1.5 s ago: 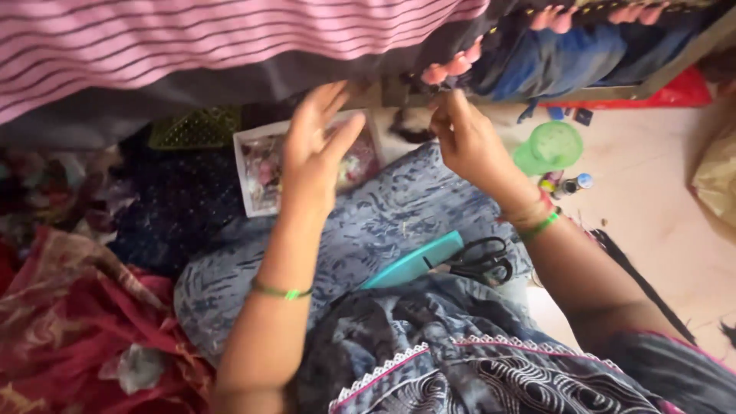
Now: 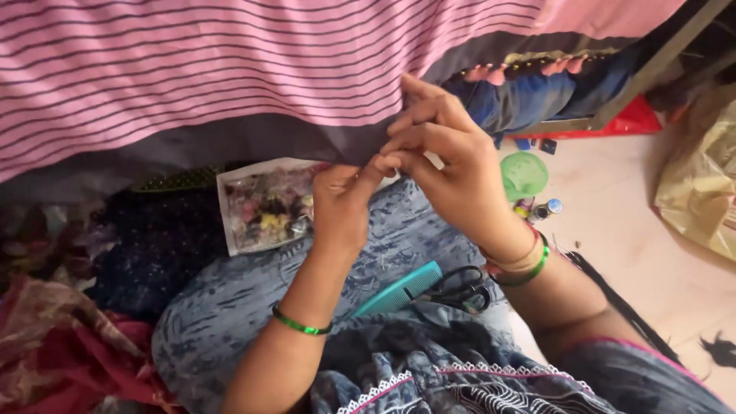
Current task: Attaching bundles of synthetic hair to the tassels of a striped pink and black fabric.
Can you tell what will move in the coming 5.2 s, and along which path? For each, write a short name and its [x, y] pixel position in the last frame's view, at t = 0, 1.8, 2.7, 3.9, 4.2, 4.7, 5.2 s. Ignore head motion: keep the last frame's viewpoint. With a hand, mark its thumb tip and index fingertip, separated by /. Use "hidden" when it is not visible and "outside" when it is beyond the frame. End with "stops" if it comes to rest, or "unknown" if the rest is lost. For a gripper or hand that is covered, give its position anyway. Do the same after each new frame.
teal comb: [400, 290] [400, 290] [400, 290] [395, 289] [413, 179] [415, 181] [406, 163]
black synthetic hair bundle: hidden [493, 181] [360, 178] [376, 175] [371, 161] [367, 167] [361, 181]
pink and black striped fabric: [287, 69] [267, 94] [289, 72] [301, 77] [294, 79] [284, 79] [281, 82]
left hand: [382, 162]/[391, 175] [357, 167]/[353, 169] [359, 180]/[361, 178] [373, 135]/[383, 142] [372, 136]/[379, 146] [372, 136]/[377, 146] [370, 139]/[371, 152]
right hand: [394, 155]/[393, 147] [681, 205]/[672, 225] [376, 155]/[365, 159] [410, 281]/[396, 276] [442, 186]/[423, 178] [448, 159]/[422, 164] [448, 149]/[425, 140]

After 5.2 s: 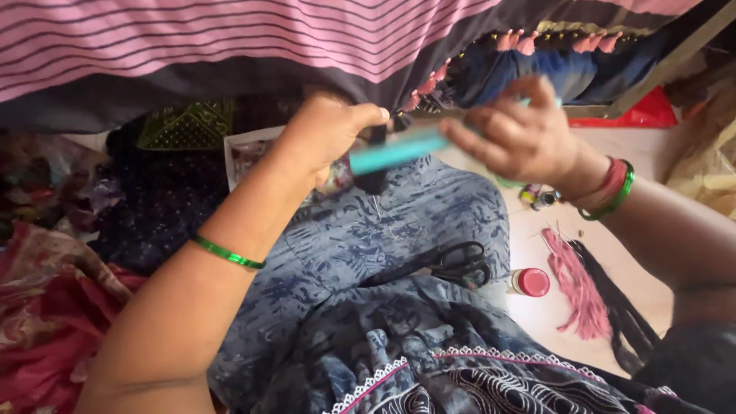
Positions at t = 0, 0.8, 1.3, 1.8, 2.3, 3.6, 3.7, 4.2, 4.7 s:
teal comb: [425, 144] [432, 135] [427, 157] [394, 272] stops
black synthetic hair bundle: [373, 161] [379, 186] [381, 150] [394, 161] [395, 173] [412, 185] [392, 198] [355, 180] [361, 178]
pink and black striped fabric: [293, 46] [307, 38] [306, 39] [331, 40] [326, 44] [354, 28] [343, 25] [323, 39] [300, 45]
left hand: [385, 117]/[385, 130] [387, 119]/[386, 131] [383, 119]/[386, 127] [396, 152]/[407, 159] [398, 134]/[391, 128] [350, 168]/[355, 167] [346, 165]/[348, 162] [360, 154]/[360, 152] [371, 151]/[372, 152]
right hand: [469, 133]/[446, 121] [473, 132]/[448, 129] [464, 142]/[437, 136] [430, 193]/[426, 177] [403, 141]/[390, 148] [430, 174]/[438, 169] [494, 132]/[501, 120] outside unknown

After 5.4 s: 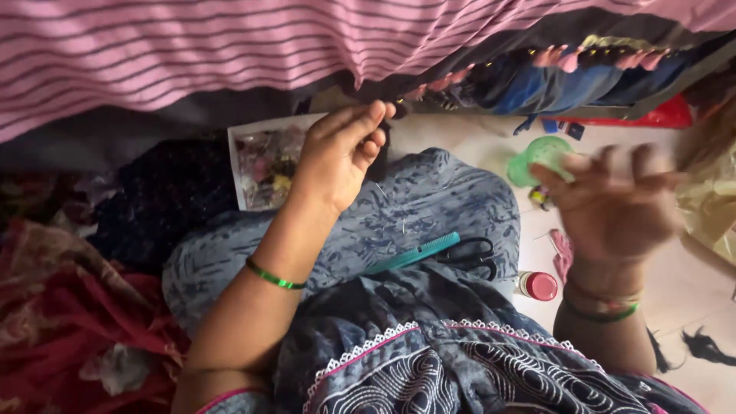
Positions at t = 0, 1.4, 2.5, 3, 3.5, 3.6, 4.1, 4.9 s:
black synthetic hair bundle: [378, 155] [402, 159] hidden hidden [375, 183] [376, 182] hidden hidden
pink and black striped fabric: [305, 52] [312, 39] [297, 34] [281, 38] [309, 44] [311, 40] [305, 29] [312, 26]
left hand: [374, 112]/[381, 111] [395, 119]/[408, 122] [410, 152]/[415, 146] [386, 148]/[385, 130] [392, 147]/[395, 140] [389, 145]/[390, 137] [389, 142]/[386, 136] [382, 143]/[383, 133]
right hand: [638, 186]/[635, 186] [456, 192]/[453, 170] [381, 130]/[327, 108] [365, 116]/[299, 90] [422, 145]/[416, 125] [432, 143]/[424, 135] [398, 116]/[387, 111] [398, 115]/[381, 112]

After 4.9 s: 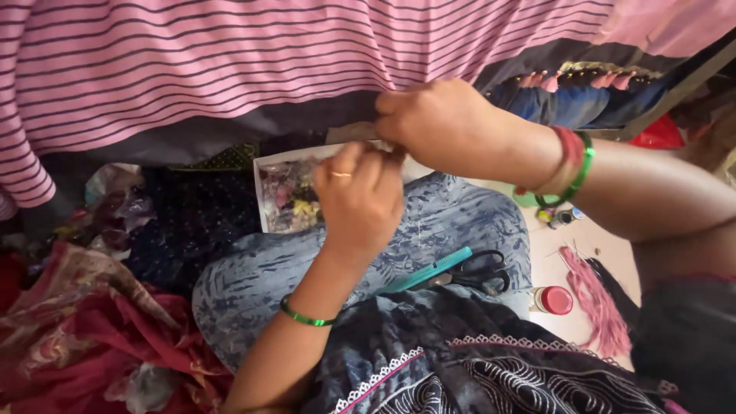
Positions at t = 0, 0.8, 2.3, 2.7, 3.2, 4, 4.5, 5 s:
black synthetic hair bundle: hidden [409, 176] [408, 190] [391, 178] [404, 169] [407, 181] [397, 173] [403, 182]
pink and black striped fabric: [333, 60] [348, 58] [349, 61] [341, 71] [341, 71] [340, 72] [333, 80] [339, 76]
thin gold thread: hidden [418, 163] hidden hidden hidden [418, 153] [410, 141] [401, 128]
left hand: [397, 163]/[398, 154] [400, 156]/[390, 156] [402, 165]/[397, 165] [413, 171]/[413, 165] [423, 180]/[418, 171] [389, 145]/[385, 148] [417, 156]/[418, 154] [403, 157]/[396, 156]
right hand: [412, 138]/[396, 135] [423, 154]/[424, 159] [421, 170]/[405, 155] [431, 160]/[428, 148] [427, 167]/[427, 160] [452, 156]/[425, 150] [434, 148]/[433, 139] [421, 158]/[407, 144]

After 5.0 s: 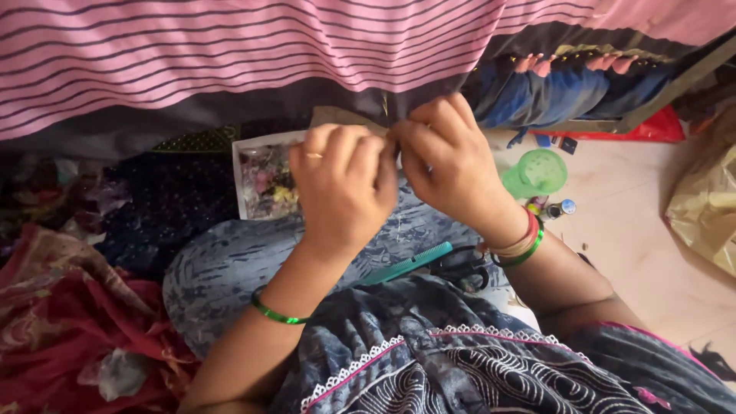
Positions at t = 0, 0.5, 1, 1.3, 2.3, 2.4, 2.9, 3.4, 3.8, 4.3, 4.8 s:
black-handled scissors: [451, 268] [451, 268] [451, 268] [433, 265] [489, 261] [477, 230] [443, 186] [487, 148] [441, 119] [444, 134] [464, 268]
black synthetic hair bundle: [388, 170] [393, 180] [390, 154] [367, 139] [356, 144] [351, 149] [339, 161] [356, 149] [361, 147] [359, 152] [307, 232]
pink and black striped fabric: [322, 55] [323, 51] [255, 43] [255, 43] [255, 43] [255, 43] [255, 43] [267, 37] [279, 32] [342, 50] [342, 50]
thin gold thread: [386, 113] [412, 137] [394, 150] [366, 135] [356, 98] [350, 105] [341, 126] hidden hidden hidden hidden
left hand: [388, 144]/[380, 143] [400, 149]/[393, 147] [392, 169]/[388, 162] [372, 161]/[367, 158] [355, 114]/[348, 112] [348, 115]/[342, 102] [329, 126]/[325, 128] [365, 110]/[373, 112] [365, 119]/[374, 118] [360, 128]/[368, 131] [305, 265]/[320, 272]
right hand: [407, 146]/[392, 130] [433, 136]/[436, 132] [410, 184]/[408, 179] [444, 267]/[438, 255] [510, 300]/[503, 285] [496, 282]/[500, 270] [464, 234]/[475, 225] [515, 197]/[526, 161] [465, 174]/[485, 129] [474, 181]/[485, 147] [467, 252]/[455, 248]

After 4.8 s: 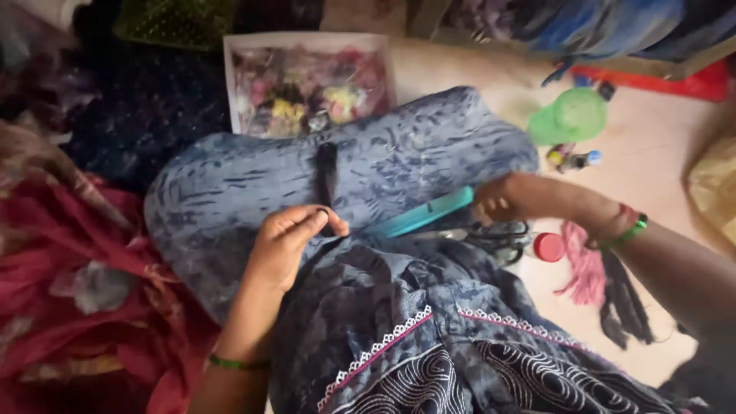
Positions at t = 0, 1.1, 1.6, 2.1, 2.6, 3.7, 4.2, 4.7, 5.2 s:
teal comb: [420, 215] [420, 215] [420, 215] [420, 215] [420, 215] [508, 220] [564, 147] [554, 172] [548, 181]
black synthetic hair bundle: [327, 178] [516, 88] [543, 75] [509, 130] [497, 144] [633, 135] [504, 171] [487, 177] [490, 176]
left hand: [323, 216]/[338, 224] [307, 85]/[305, 80] [354, 46]/[341, 30] [452, 165]/[440, 161] [485, 158]/[489, 143] [622, 114]/[619, 106] [463, 186]/[466, 190] [449, 192]/[449, 196] [453, 191]/[453, 194]
right hand: [492, 217]/[480, 211] [574, 64]/[605, 22] [642, 92]/[645, 76] [642, 57]/[632, 59] [504, 145]/[514, 126] [551, 236]/[550, 217] [555, 182]/[566, 168] [533, 182]/[537, 170] [528, 173]/[538, 162]

